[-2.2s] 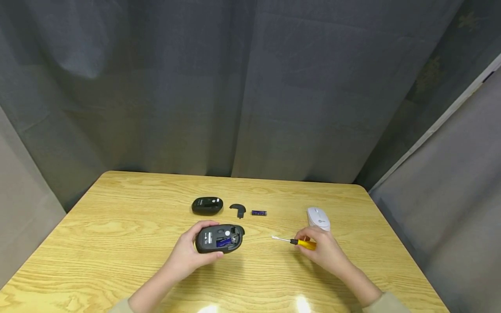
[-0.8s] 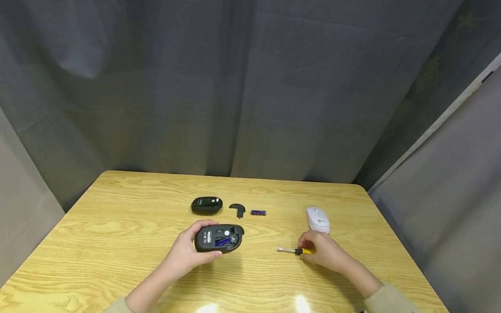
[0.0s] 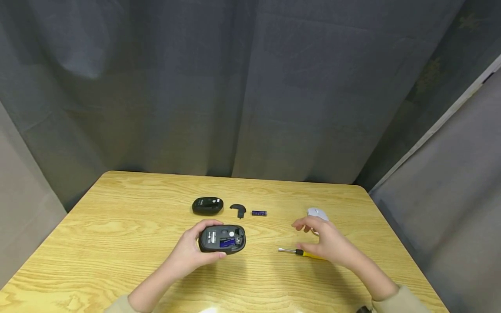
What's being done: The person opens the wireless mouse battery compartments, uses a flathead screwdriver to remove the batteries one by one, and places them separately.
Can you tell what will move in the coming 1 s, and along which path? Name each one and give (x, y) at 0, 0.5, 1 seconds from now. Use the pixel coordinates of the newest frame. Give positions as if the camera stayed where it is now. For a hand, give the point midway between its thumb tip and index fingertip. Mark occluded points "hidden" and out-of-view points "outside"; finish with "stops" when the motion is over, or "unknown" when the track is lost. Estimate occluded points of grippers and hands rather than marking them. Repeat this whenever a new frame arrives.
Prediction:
right hand: (300, 234) (289, 234) (274, 237)

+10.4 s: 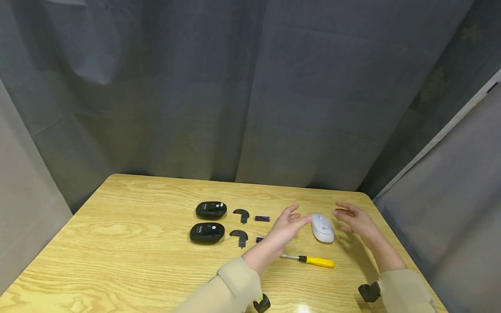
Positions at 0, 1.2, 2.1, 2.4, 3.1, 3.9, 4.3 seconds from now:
white wireless mouse: (323, 228) (323, 228) (321, 228) (320, 225) (319, 217) (310, 203) (304, 198)

